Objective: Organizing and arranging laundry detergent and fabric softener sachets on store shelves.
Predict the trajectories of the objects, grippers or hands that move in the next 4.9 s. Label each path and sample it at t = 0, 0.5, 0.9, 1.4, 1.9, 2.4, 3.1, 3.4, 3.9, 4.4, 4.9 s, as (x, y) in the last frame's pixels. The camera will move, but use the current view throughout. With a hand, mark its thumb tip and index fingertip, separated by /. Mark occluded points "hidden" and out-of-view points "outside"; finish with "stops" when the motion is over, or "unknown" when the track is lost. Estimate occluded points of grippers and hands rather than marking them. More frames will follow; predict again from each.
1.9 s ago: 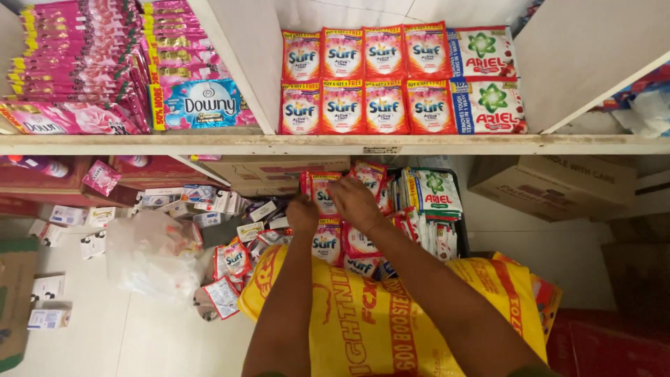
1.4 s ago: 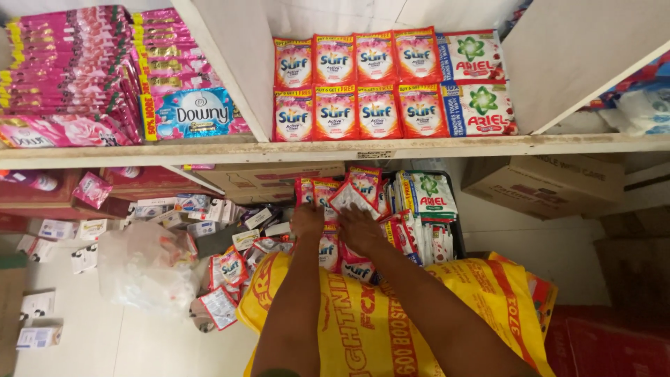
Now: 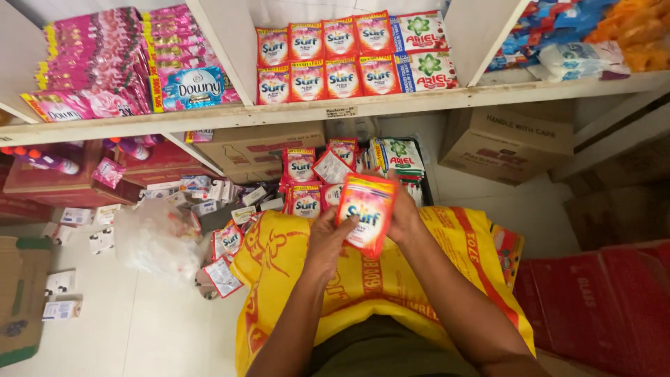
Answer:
red Surf detergent sachet: (365, 215) (353, 215) (357, 215) (362, 204) (358, 208) (346, 204) (345, 203) (337, 199) (373, 204) (371, 189) (358, 199)
left hand: (358, 219)/(359, 212) (352, 214)/(352, 206) (351, 215)/(352, 210) (358, 221)/(359, 215) (347, 202)/(350, 198) (337, 191)/(339, 200) (344, 198)/(337, 205) (334, 193)/(332, 191) (364, 224)/(368, 219) (346, 207)/(352, 202) (331, 200)/(338, 206)
right hand: (381, 173)/(365, 172) (366, 203)/(360, 199) (372, 202)/(365, 197) (387, 179)/(384, 174) (372, 191)/(365, 186) (358, 212)/(355, 211) (360, 209)/(353, 207) (359, 223)/(357, 226) (375, 182)/(374, 187) (389, 161)/(383, 163) (378, 169)/(374, 170)

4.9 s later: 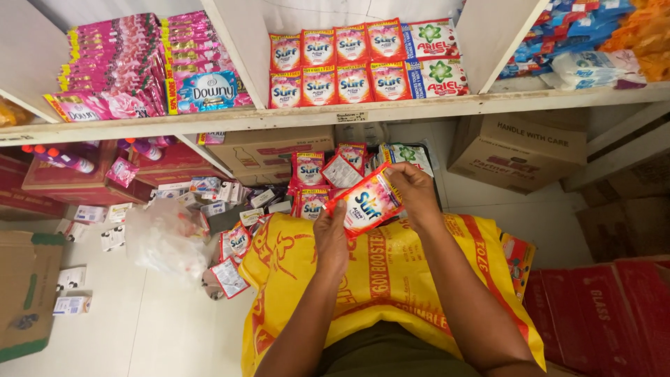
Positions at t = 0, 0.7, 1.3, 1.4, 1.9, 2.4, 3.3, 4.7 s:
red Surf detergent sachet: (367, 202) (346, 181) (318, 86) (314, 74) (297, 44) (289, 41) (283, 41) (284, 51)
left hand: (340, 202)/(347, 208) (318, 187)/(326, 185) (298, 101)/(299, 95) (296, 90)/(296, 89) (284, 64)/(281, 56) (284, 57)/(270, 47) (300, 64)/(286, 44) (300, 65)/(293, 46)
right hand: (389, 172)/(384, 174) (367, 172)/(362, 166) (333, 60)/(331, 57) (327, 45)/(323, 46) (305, 18)/(302, 13) (297, 17)/(298, 16) (286, 35)/(274, 18) (343, 75)/(333, 57)

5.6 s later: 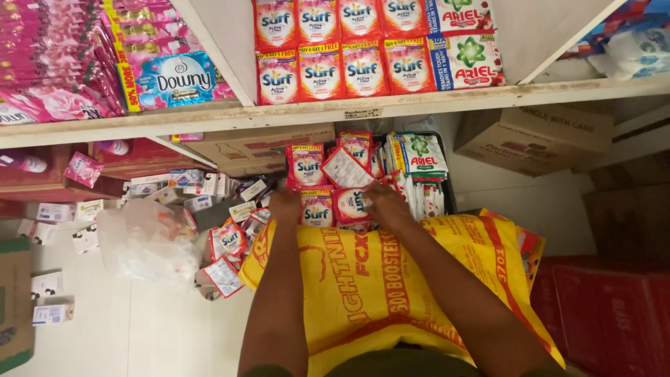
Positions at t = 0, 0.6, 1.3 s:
left hand: (295, 191)/(290, 189) (302, 205)/(295, 206) (351, 206)/(340, 187)

